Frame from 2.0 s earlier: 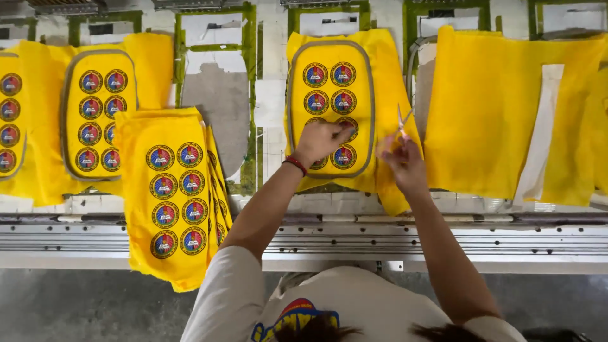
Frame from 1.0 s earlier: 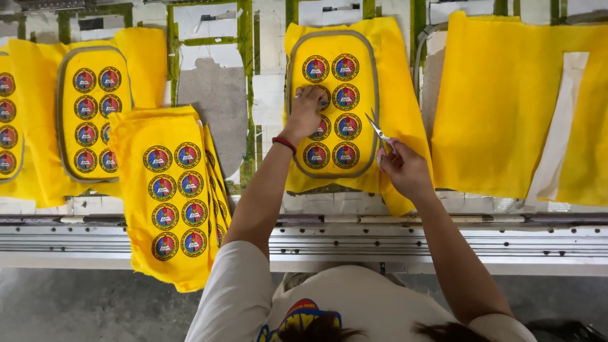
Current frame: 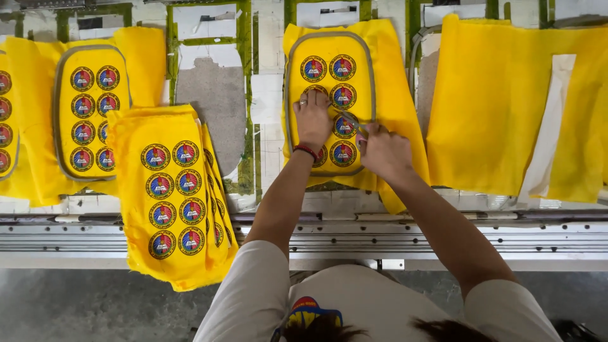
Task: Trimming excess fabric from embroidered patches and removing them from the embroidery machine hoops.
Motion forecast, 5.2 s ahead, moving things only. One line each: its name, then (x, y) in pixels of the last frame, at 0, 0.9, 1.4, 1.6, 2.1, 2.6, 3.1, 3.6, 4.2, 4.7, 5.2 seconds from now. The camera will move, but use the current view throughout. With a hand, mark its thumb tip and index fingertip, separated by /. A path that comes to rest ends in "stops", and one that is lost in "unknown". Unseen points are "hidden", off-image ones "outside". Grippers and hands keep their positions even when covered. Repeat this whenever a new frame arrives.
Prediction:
small metal scissors: (353, 123) (347, 118) (361, 125) (377, 140) (369, 140) (378, 137) (514, 171) (494, 184) (371, 163) (371, 178) (353, 208)
gray embroidery hoop: (331, 103) (331, 103) (331, 103) (331, 103) (331, 103) (333, 105) (442, 122) (470, 163) stops
yellow fabric sheet with eight patches: (329, 110) (329, 110) (329, 110) (329, 110) (329, 110) (329, 110) (329, 110) (344, 99) (338, 93) (346, 100) (336, 147)
left hand: (324, 104)/(324, 101) (323, 100)/(324, 101) (296, 97)/(300, 93) (282, 112)/(286, 110) (324, 182)/(329, 177) (321, 175)/(324, 172) (308, 172)/(282, 167) (331, 123)/(337, 125) (342, 159)/(350, 152) (339, 183)/(340, 175) (327, 157)/(318, 153)
right hand: (359, 146)/(373, 133) (351, 139)/(364, 128) (364, 141)/(374, 134) (371, 157)/(383, 156) (363, 159)/(377, 151) (364, 152)/(377, 150) (491, 168)/(501, 166) (484, 184)/(500, 180) (365, 167)/(378, 163) (364, 184)/(372, 171) (347, 221)/(355, 213)

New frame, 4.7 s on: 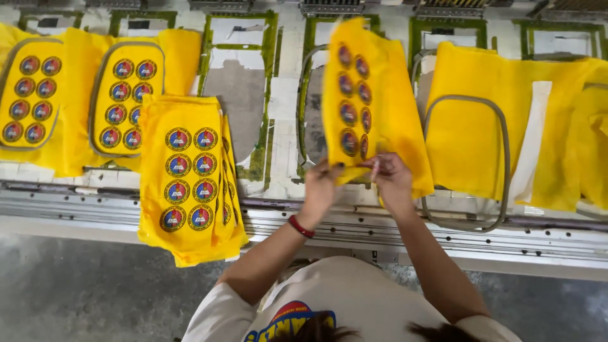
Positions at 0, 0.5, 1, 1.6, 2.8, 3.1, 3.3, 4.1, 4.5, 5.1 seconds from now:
small metal scissors: (372, 166) (355, 193) (366, 223) (346, 80) (356, 211) (356, 212) (357, 208) (369, 198) (379, 198) (372, 206)
yellow fabric sheet with eight patches: (354, 103) (342, 144) (310, 136) (299, 174) (278, 95) (274, 100) (289, 109) (312, 108) (321, 127) (312, 121)
left hand: (344, 166)/(346, 158) (335, 142)/(326, 143) (294, 153)/(285, 144) (282, 181)/(288, 176) (248, 136)/(252, 126) (240, 144)/(245, 135) (253, 151)/(259, 145) (280, 160)/(291, 157) (293, 167)/(307, 162) (278, 163)/(289, 152)
right hand: (366, 172)/(374, 159) (348, 206)/(356, 197) (367, 241)/(362, 243) (354, 91)/(355, 65) (350, 222)/(349, 225) (350, 228)/(354, 239) (346, 227)/(345, 230) (359, 209)/(362, 228) (367, 201)/(377, 228) (361, 216)/(363, 239)

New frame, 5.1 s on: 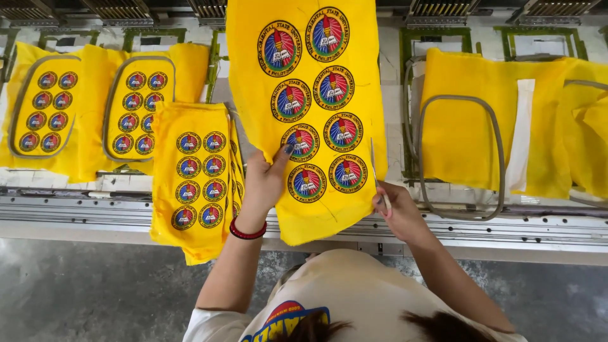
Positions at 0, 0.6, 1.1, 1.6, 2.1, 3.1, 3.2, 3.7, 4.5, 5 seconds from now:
small metal scissors: (377, 179) (381, 172) (384, 171) (391, 167) (407, 156) (432, 134) (432, 131) (446, 117) (460, 101) (475, 120)
yellow fabric sheet with eight patches: (316, 114) (326, 120) (335, 129) (343, 139) (360, 151) (374, 158) (374, 158) (378, 167) (373, 172) (269, 147)
left hand: (289, 143)/(299, 134) (296, 149)/(305, 139) (305, 155)/(317, 147) (315, 162)/(326, 157) (326, 171)/(335, 171) (346, 171)/(351, 171) (344, 172)/(350, 172) (351, 178)/(357, 175) (345, 183)/(350, 179) (250, 169)/(256, 158)
right hand: (368, 188)/(370, 211) (379, 173)/(373, 197) (378, 173)/(365, 194) (375, 171)/(374, 192) (389, 161)/(382, 183) (418, 135)/(410, 146) (421, 133)/(408, 147) (436, 122)/(419, 131) (450, 116)/(443, 133) (449, 123)/(449, 131)

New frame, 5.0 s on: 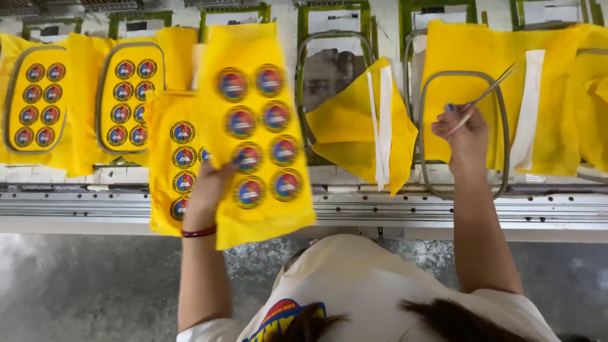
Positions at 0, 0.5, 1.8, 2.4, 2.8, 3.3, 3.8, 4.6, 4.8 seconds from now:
small metal scissors: (478, 99) (379, 140) (432, 145) (434, 206) (451, 242) (350, 279) (223, 269) (164, 195) (152, 176)
yellow fabric sheet with eight patches: (261, 136) (207, 169) (220, 168) (259, 182) (280, 179) stops
stack of yellow embroidered sheets: (190, 161) (190, 161) (208, 175) (245, 190) (274, 184) (274, 177) stops
white backing strip: (384, 126) (384, 126) (387, 142) (395, 204) (410, 235) (308, 278) (146, 288) (35, 178) (28, 179)
left hand: (242, 159)/(248, 147) (198, 192)/(195, 187) (210, 196)/(202, 185) (229, 218)/(228, 189) (247, 216)/(231, 202) (320, 314)/(323, 295) (132, 312)/(143, 299) (17, 188)/outside (89, 138)/(63, 116)
right hand: (450, 103)/(450, 111) (381, 153)/(392, 140) (405, 167)/(418, 161) (407, 224)/(420, 219) (423, 252)/(432, 259) (334, 304)/(339, 289) (207, 281)/(218, 269) (159, 213)/(170, 208) (152, 194)/(154, 186)

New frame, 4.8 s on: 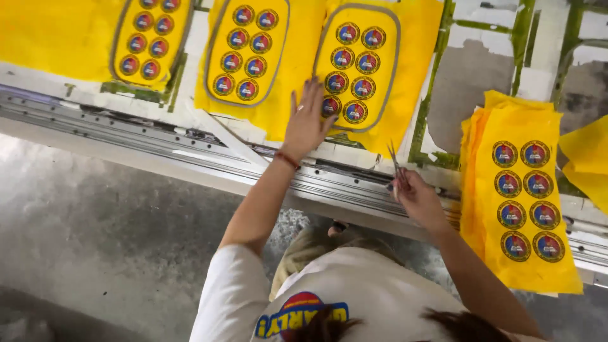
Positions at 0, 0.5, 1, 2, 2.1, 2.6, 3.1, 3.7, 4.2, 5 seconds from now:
small metal scissors: (397, 168) (400, 172) (398, 171) (407, 183) (405, 184) (408, 177) (402, 168) (372, 92) (365, 76) (378, 87)
left hand: (338, 111)/(324, 81) (323, 96)/(326, 100) (342, 138)/(362, 140) (371, 97)/(381, 72) (368, 62)/(368, 40) (346, 116)/(357, 111) (357, 77)/(359, 76) (344, 57)/(349, 59) (346, 56)/(349, 58) (351, 74)/(353, 75)
right hand: (393, 188)/(394, 179) (393, 184)/(389, 183) (391, 183)/(390, 177) (399, 194)/(398, 190) (402, 193)/(397, 192) (394, 181)/(400, 177) (391, 178)/(394, 177) (369, 112)/(387, 103) (369, 96)/(384, 90) (381, 105)/(393, 98)

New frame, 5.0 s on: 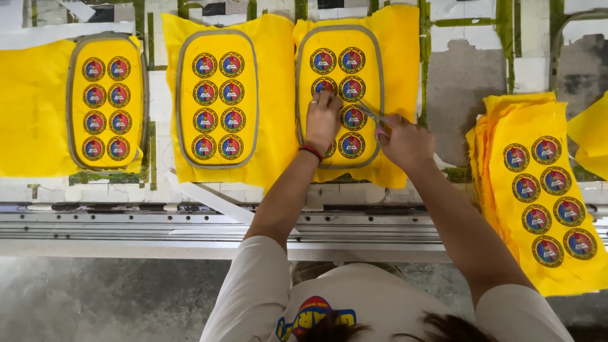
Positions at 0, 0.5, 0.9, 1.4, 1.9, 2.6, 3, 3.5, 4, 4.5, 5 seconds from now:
small metal scissors: (373, 116) (366, 111) (381, 111) (405, 140) (416, 125) (372, 85) (364, 76) (387, 84) (380, 74) (423, 116) (379, 124)
left hand: (338, 103)/(340, 104) (339, 100)/(343, 102) (350, 112)/(349, 92) (370, 128)/(368, 94) (343, 81)/(336, 62) (333, 71)/(335, 68) (335, 66)/(337, 67) (341, 88)/(344, 93) (364, 102)/(367, 83) (349, 97)/(337, 72) (335, 168)/(337, 162)
right hand: (382, 136)/(392, 124) (378, 131)/(386, 120) (389, 130)/(397, 124) (406, 159)/(412, 156) (413, 147)/(430, 134) (379, 106)/(389, 91) (374, 92)/(378, 80) (394, 101)/(402, 99) (386, 97)/(399, 81) (417, 123)/(417, 125) (376, 145)/(385, 135)

